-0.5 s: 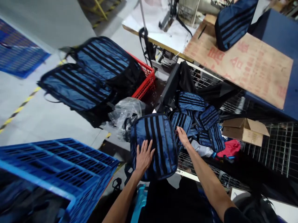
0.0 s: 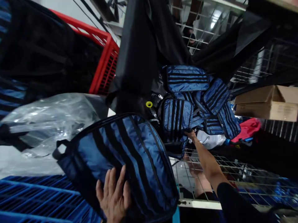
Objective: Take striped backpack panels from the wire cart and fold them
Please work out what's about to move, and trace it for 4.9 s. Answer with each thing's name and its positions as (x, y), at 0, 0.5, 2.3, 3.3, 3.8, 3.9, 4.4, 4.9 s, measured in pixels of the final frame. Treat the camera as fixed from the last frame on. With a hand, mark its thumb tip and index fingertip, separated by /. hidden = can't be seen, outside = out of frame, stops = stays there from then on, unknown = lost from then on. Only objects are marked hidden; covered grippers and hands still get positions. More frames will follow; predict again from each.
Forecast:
blue striped backpack panel: (125, 167) (128, 175) outside stops
blue striped backpack panel: (185, 123) (196, 123) hidden hidden hidden hidden hidden hidden

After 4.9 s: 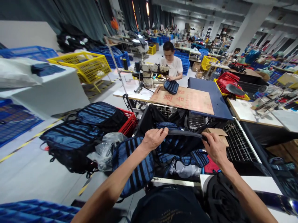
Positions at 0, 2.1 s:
blue striped backpack panel: (183, 141) (155, 152)
left hand: (167, 131)/(169, 133) (107, 141)/(113, 136)

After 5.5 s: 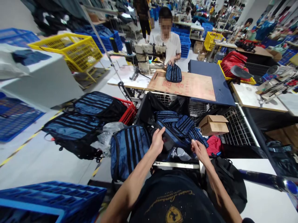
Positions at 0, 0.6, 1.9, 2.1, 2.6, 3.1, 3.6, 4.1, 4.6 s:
blue striped backpack panel: (176, 138) (176, 143) (198, 141) (196, 136) (177, 138) (179, 161) (168, 138) (176, 138) (191, 145)
right hand: (191, 140)/(190, 145) (178, 132)/(181, 139) (214, 124)/(214, 129) (202, 126)/(204, 132) (190, 147)/(190, 143) (201, 161)/(205, 157) (187, 145)/(191, 143) (200, 128)/(200, 127) (216, 129)/(211, 120)

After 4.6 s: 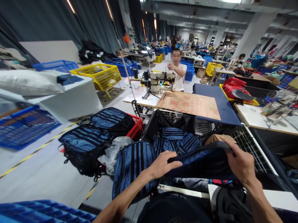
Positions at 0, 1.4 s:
blue striped backpack panel: (203, 162) (188, 172)
left hand: (182, 163)/(174, 164) (176, 163)/(168, 163)
right hand: (226, 147)/(220, 138) (201, 156)/(196, 151)

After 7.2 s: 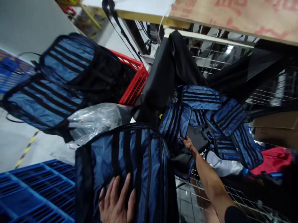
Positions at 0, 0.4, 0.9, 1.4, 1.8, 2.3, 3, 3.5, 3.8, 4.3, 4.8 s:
blue striped backpack panel: (126, 173) (119, 200) hidden hidden hidden hidden hidden hidden hidden hidden hidden
blue striped backpack panel: hidden (217, 132) outside hidden hidden hidden hidden hidden hidden hidden hidden

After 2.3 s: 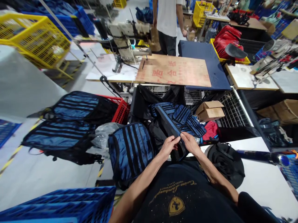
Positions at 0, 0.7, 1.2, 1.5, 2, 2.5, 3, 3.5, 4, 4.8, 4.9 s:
blue striped backpack panel: (169, 127) (188, 130) (185, 117) (170, 133) (183, 158) (170, 138) (175, 134) (180, 147) (196, 141) (174, 148) (176, 150)
left hand: (181, 136)/(178, 141) (150, 129)/(146, 129) (160, 129)/(160, 121) (179, 135)/(176, 125) (153, 148)/(151, 146) (145, 121)/(148, 121) (149, 129)/(153, 125) (174, 142)/(172, 139) (151, 164)/(150, 158) (155, 146)/(161, 139) (152, 146)/(147, 145)
right hand: (179, 134)/(176, 136) (199, 120)/(200, 117) (192, 127)/(190, 120) (179, 146)/(181, 133) (221, 153)/(218, 145) (192, 145)/(196, 141) (204, 124)/(202, 124) (192, 137)/(180, 130) (233, 108)/(230, 97) (190, 143)/(181, 138) (195, 137)/(188, 132)

